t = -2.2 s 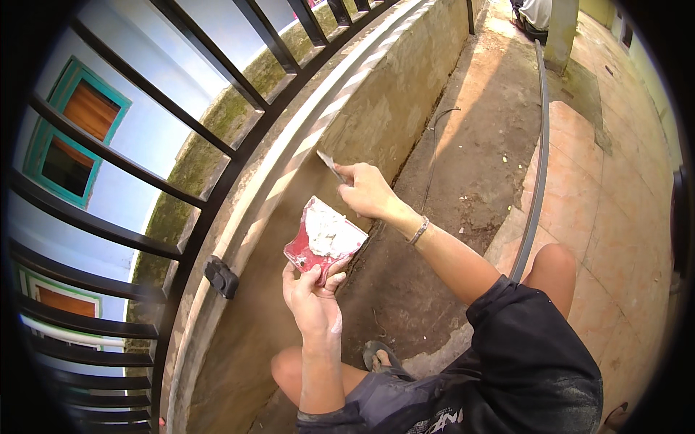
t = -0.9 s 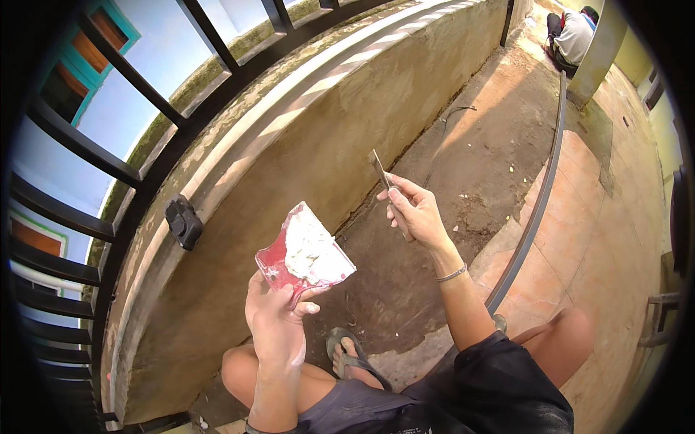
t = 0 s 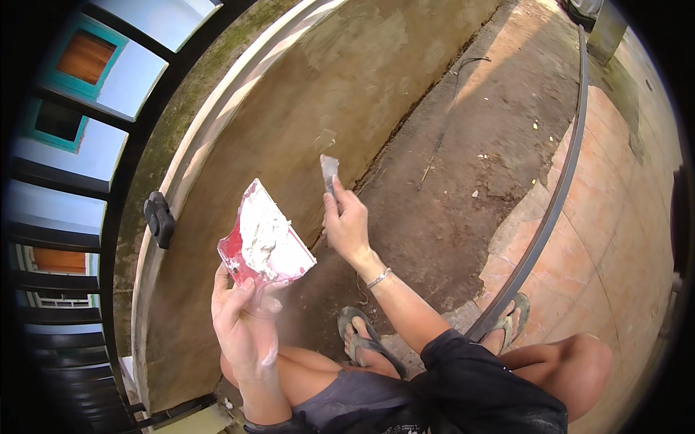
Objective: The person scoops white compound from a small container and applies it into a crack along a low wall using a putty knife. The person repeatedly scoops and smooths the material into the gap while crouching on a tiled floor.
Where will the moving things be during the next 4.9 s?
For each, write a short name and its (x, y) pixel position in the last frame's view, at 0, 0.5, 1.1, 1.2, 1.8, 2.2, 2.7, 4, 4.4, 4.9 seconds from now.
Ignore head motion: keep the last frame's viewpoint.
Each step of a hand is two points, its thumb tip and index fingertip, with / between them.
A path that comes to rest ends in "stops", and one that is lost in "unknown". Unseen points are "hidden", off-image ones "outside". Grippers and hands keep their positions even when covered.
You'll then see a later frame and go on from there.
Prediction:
red plastic scraper with white putty: (262, 243) (264, 227) (262, 236) (262, 234) (258, 232) (263, 223) (265, 225) (272, 218) (272, 209) (275, 211)
metal putty knife: (330, 182) (324, 175) (315, 186) (309, 192) (331, 130) (312, 173) (342, 151) (341, 126) (376, 144) (367, 120)
left hand: (248, 281)/(240, 248) (252, 260)/(245, 236) (249, 271)/(244, 243) (249, 270)/(244, 243) (247, 268)/(243, 239) (250, 259)/(248, 231) (252, 260)/(248, 232) (258, 254)/(255, 226) (258, 252)/(255, 221) (261, 251)/(258, 220)
right hand: (326, 193)/(332, 177) (319, 192)/(323, 177) (311, 201)/(312, 190) (305, 206)/(307, 196) (321, 142)/(346, 118) (310, 183)/(330, 155) (341, 164)/(344, 152) (314, 149)/(325, 147) (364, 157)/(371, 145) (360, 145)/(363, 137)

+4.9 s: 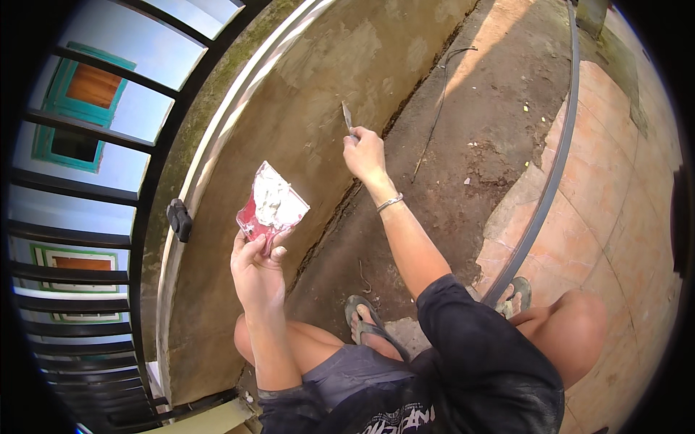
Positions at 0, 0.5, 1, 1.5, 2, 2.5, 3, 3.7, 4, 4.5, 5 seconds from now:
red plastic scraper with white putty: (270, 206) (283, 198) (285, 198) (281, 200) (281, 200) (285, 202) (280, 205) (288, 203) (287, 209) stops
metal putty knife: (350, 123) (331, 157) (335, 137) (337, 143) (363, 143) (341, 139) (348, 133) (344, 154) (378, 138) (377, 139) (364, 147)
left hand: (260, 239)/(258, 215) (270, 229)/(269, 206) (272, 229)/(270, 206) (268, 232)/(268, 208) (268, 231)/(267, 209) (270, 232)/(270, 210) stops
right hand: (345, 146)/(349, 138) (340, 164)/(343, 155) (322, 167)/(337, 141) (344, 157)/(345, 142) (360, 158)/(362, 146) (326, 166)/(341, 149) (339, 160)/(344, 146) (355, 168)/(354, 160) (370, 149)/(373, 145) (374, 155)/(377, 148) (367, 161)/(364, 157)

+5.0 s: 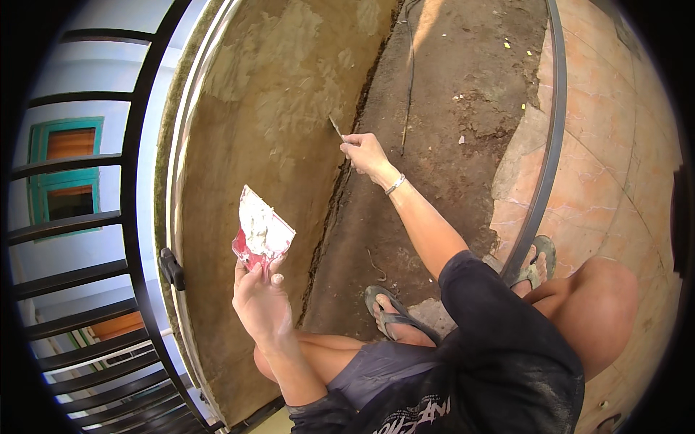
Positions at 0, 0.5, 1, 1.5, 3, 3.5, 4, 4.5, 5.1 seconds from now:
red plastic scraper with white putty: (261, 231) (259, 233) (258, 232) (255, 236) (277, 218) (266, 220) (267, 220) (297, 211) (291, 210)
metal putty knife: (339, 132) (318, 135) (327, 144) (311, 136) (331, 156) (347, 181) (331, 179) (343, 167) (337, 156)
left hand: (256, 267)/(251, 242) (254, 270)/(248, 244) (254, 270)/(247, 244) (253, 273)/(246, 247) (274, 251)/(267, 231) (269, 254)/(258, 230) (268, 252)/(258, 229) (290, 245)/(284, 220) (284, 245)/(279, 220)
right hand: (346, 147)/(343, 142) (315, 154)/(319, 143) (336, 151)/(334, 142) (292, 177)/(316, 143) (355, 185)/(329, 169) (379, 171)/(348, 162) (362, 177)/(337, 165) (343, 201)/(335, 191) (342, 183)/(333, 174)

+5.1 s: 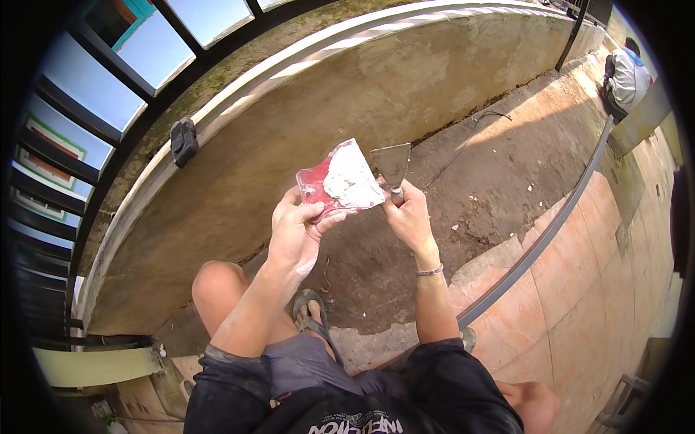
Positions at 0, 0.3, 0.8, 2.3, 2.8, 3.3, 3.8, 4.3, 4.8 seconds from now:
red plastic scraper with white putty: (340, 182) (322, 174) (336, 182) (332, 171) (308, 171) (269, 202) (276, 201) (283, 191) (279, 192)
metal putty knife: (393, 174) (385, 184) (393, 157) (444, 160) (444, 158) (450, 131) (438, 107) (448, 108) (434, 108)
left hand: (316, 204)/(319, 182) (303, 198)/(305, 175) (313, 205)/(315, 184) (317, 193)/(307, 174) (293, 200)/(292, 178) (260, 234)/(258, 212) (267, 229)/(263, 209) (273, 219)/(271, 200) (268, 219)/(267, 200)
right hand: (381, 194)/(379, 183) (386, 200)/(388, 192) (390, 185)/(399, 176) (463, 171)/(455, 172) (451, 171)/(446, 176) (447, 142)/(443, 138) (432, 119)/(432, 116) (449, 118)/(448, 117) (435, 118)/(435, 116)

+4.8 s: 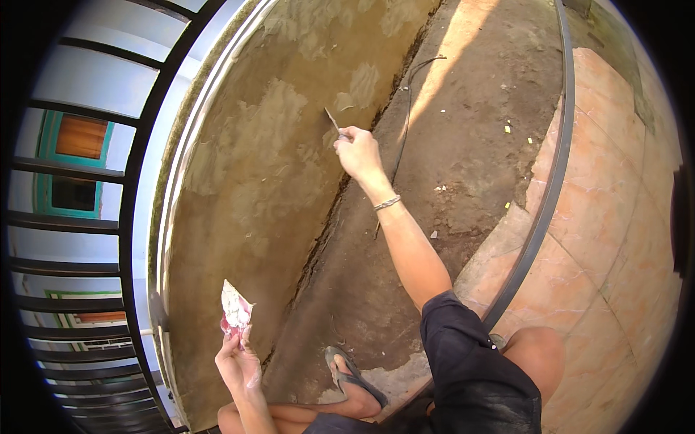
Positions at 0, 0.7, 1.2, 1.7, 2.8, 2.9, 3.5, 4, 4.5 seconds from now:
metal putty knife: (336, 125) (344, 123) (356, 124) (359, 123) (314, 119) (306, 121) (329, 113) (349, 127) (346, 125)
right hand: (341, 137)/(345, 130) (350, 136)/(349, 131) (349, 140)/(352, 137) (358, 136)/(357, 135) (306, 134)/(311, 129) (291, 146)/(298, 139) (334, 124)/(335, 121) (346, 140)/(347, 138) (344, 142)/(345, 141)

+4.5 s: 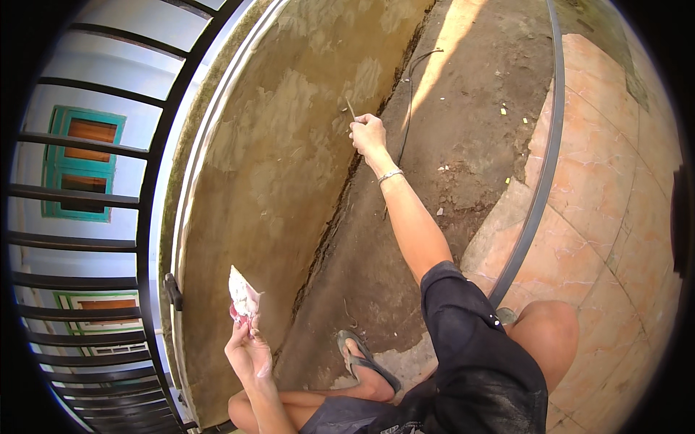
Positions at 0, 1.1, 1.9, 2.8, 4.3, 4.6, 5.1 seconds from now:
red plastic scraper with white putty: (242, 296) (241, 303) (243, 296) (247, 295) (284, 268) (285, 262) (285, 261)
metal putty knife: (353, 113) (328, 113) (349, 120) (355, 133) (269, 266) (253, 262) (257, 257)
left hand: (245, 327)/(242, 307) (242, 330)/(239, 310) (245, 325)/(242, 307) (247, 323)/(244, 304) (284, 290)/(278, 269) (285, 284)/(280, 266) (284, 283)/(279, 261)
right hand: (351, 128)/(352, 128) (336, 129)/(336, 121) (344, 137)/(348, 134) (358, 146)/(361, 142) (277, 265)/(280, 255) (254, 255)/(258, 247) (261, 256)/(264, 244)

